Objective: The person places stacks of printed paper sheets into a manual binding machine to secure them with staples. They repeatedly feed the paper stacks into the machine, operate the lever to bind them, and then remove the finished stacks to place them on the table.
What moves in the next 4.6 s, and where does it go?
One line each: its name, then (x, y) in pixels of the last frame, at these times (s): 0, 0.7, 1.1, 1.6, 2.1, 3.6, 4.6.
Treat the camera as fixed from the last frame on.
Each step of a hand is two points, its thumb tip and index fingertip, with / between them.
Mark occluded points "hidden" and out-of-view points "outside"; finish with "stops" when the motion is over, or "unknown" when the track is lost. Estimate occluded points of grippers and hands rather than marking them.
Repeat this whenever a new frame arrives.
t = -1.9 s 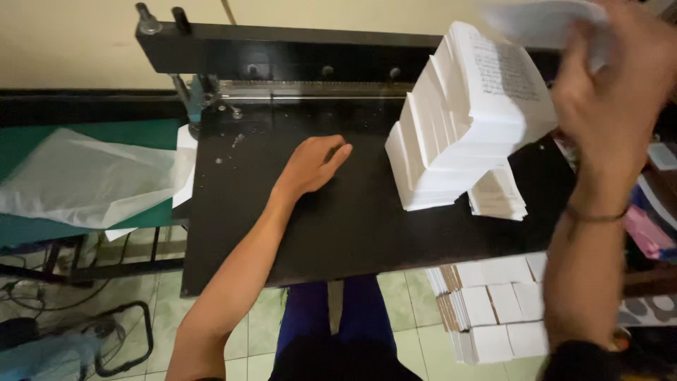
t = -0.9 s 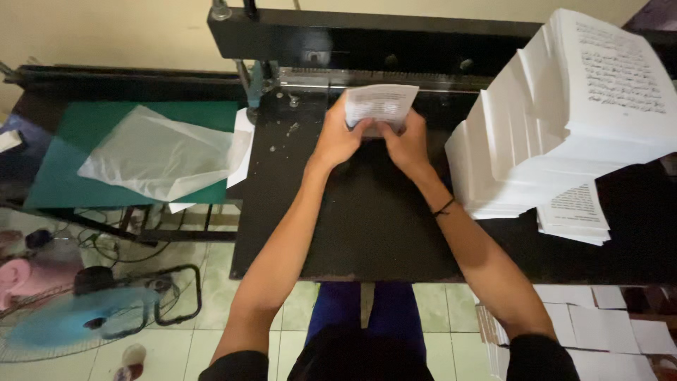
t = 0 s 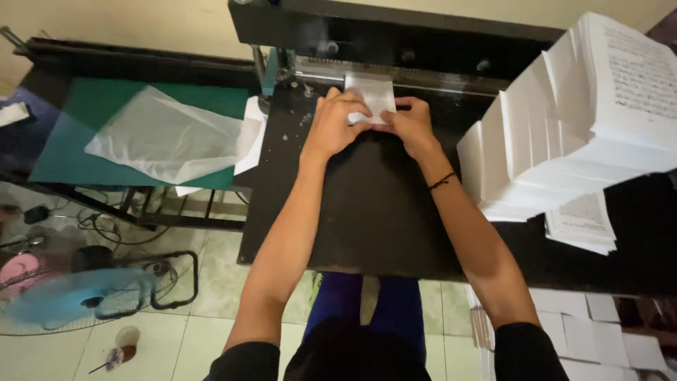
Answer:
left hand: (369, 129)/(369, 120) (354, 127)/(357, 120) (358, 126)/(360, 120) (355, 125)/(356, 121) (356, 124)/(355, 120) (356, 125)/(355, 118) (364, 78)/(367, 84)
right hand: (381, 111)/(392, 100) (386, 115)/(393, 100) (384, 116)/(399, 96) (383, 115)/(394, 98) (383, 115)/(392, 97) (382, 111)/(398, 97) (370, 113)/(376, 93)

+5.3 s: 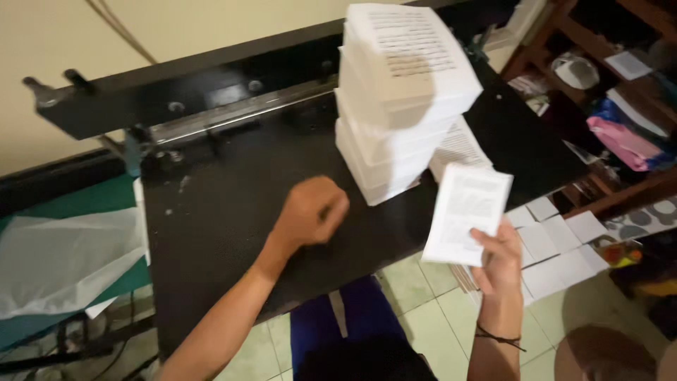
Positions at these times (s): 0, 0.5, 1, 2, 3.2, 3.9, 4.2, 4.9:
small bundle of printed sheets: (468, 215) (472, 146) (452, 166) (462, 159) stops
small bundle of printed sheets: (410, 51) (410, 51) (410, 51) (410, 51) (421, 46) (283, 118) (254, 140) (263, 140)
left hand: (349, 203)/(343, 209) (377, 211)/(365, 211) (370, 209)/(366, 210) (368, 213)/(360, 217) (364, 209)/(360, 214) (181, 173)/(207, 114) (237, 143)/(214, 132) (256, 153)/(236, 130)
right hand: (468, 229)/(475, 198) (438, 155)/(445, 135) (432, 153)/(472, 120) (443, 78)/(405, 73) (422, 47)/(454, 32) (302, 146)/(306, 113) (244, 147)/(262, 135) (265, 158)/(263, 134)

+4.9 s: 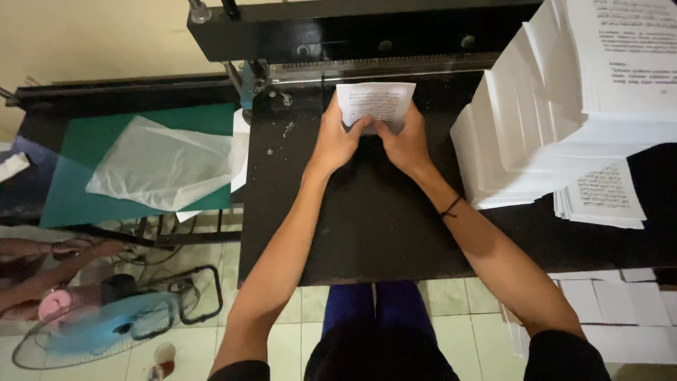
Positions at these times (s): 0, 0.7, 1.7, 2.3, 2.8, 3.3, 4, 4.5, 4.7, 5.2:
small bundle of printed sheets: (376, 107) (355, 117) (348, 96) (349, 96) (347, 99) (337, 81) (667, 265) (606, 187) stops
left hand: (370, 120)/(359, 90) (350, 113)/(331, 99) (336, 128)/(333, 118) (335, 130)/(331, 118) (326, 90)/(289, 65) (334, 85)/(345, 83) (462, 212)/(456, 213) (428, 163)/(426, 170) (432, 166)/(422, 181) (425, 167)/(418, 179)
right hand: (374, 127)/(381, 101) (364, 129)/(383, 108) (363, 117)/(369, 90) (363, 117)/(372, 90) (366, 124)/(365, 105) (348, 100)/(345, 76) (644, 285)/outside (627, 188)/(627, 156) outside (604, 104)/(584, 92)

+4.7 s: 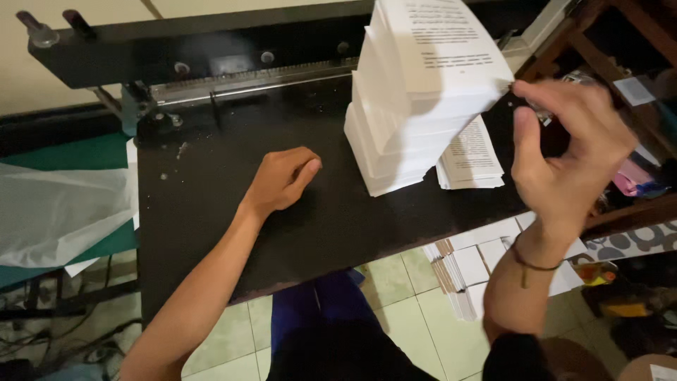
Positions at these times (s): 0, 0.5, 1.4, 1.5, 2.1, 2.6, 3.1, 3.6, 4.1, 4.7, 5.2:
small bundle of printed sheets: (442, 42) (442, 42) (433, 23) (434, 22) outside (253, 97) (276, 119) (271, 118) (272, 120) (271, 112) (256, 129)
left hand: (318, 162)/(316, 178) (312, 163)/(313, 176) (312, 162)/(310, 174) (312, 162)/(313, 171) (307, 157)/(304, 171) (241, 114)/(232, 95) (265, 127)/(246, 109) (253, 122)/(228, 89) (248, 121)/(236, 96) (252, 130)/(241, 102) (245, 137)/(211, 131)
right hand: (522, 98)/(516, 89) (415, 85)/(400, 78) (420, 87)/(404, 80) (420, 84)/(403, 80) (500, 20)/outside (249, 172)/(236, 152) (261, 133)/(269, 113) (257, 134)/(261, 125) (259, 140)/(258, 127) (266, 136)/(263, 118) (259, 141)/(277, 114)

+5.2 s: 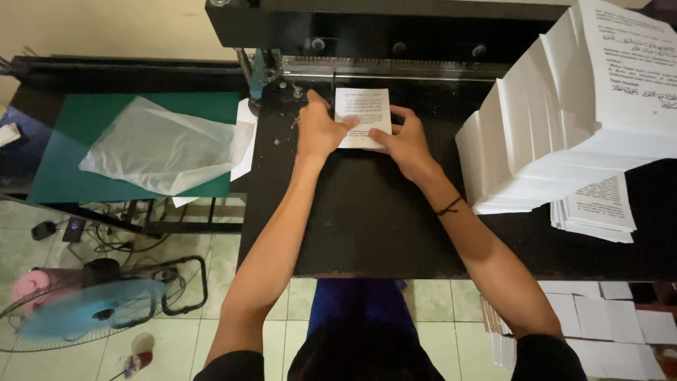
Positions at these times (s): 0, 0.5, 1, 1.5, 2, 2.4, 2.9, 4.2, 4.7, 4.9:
small bundle of printed sheets: (363, 117) (361, 103) (360, 95) (361, 95) (361, 96) (361, 94) (360, 96) (352, 73) (472, 232) (500, 241)
left hand: (359, 124)/(329, 111) (354, 134)/(355, 127) (352, 122)/(352, 121) (346, 125)/(348, 123) (347, 127)/(348, 123) (350, 125)/(349, 124) (350, 125)/(349, 122) (356, 97)/(349, 73) (426, 161)/(441, 144) (442, 182)/(451, 171)
right hand: (370, 131)/(392, 107) (368, 113)/(387, 94) (367, 105)/(386, 85) (371, 115)/(383, 85) (373, 115)/(385, 91) (372, 115)/(384, 92) (373, 115)/(385, 90) (363, 107)/(376, 65) (461, 260)/(454, 232) (486, 283)/(475, 247)

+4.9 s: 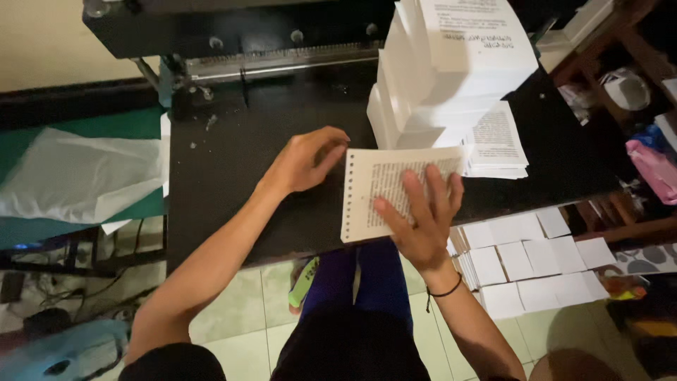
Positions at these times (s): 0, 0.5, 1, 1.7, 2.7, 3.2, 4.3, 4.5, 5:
small bundle of printed sheets: (400, 193) (566, 137) (503, 147) (497, 143) (477, 139) stops
left hand: (342, 150)/(349, 139) (365, 167)/(372, 160) (355, 157)/(360, 152) (349, 148)/(354, 141) (352, 155)/(358, 150) stops
right hand: (382, 229)/(370, 200) (544, 181)/(575, 150) (491, 141)/(525, 125) (471, 167)/(546, 127) (509, 49)/(507, 40) (446, 63)/(440, 43) (445, 65)/(432, 53) (449, 62)/(432, 54) (458, 63)/(439, 62)

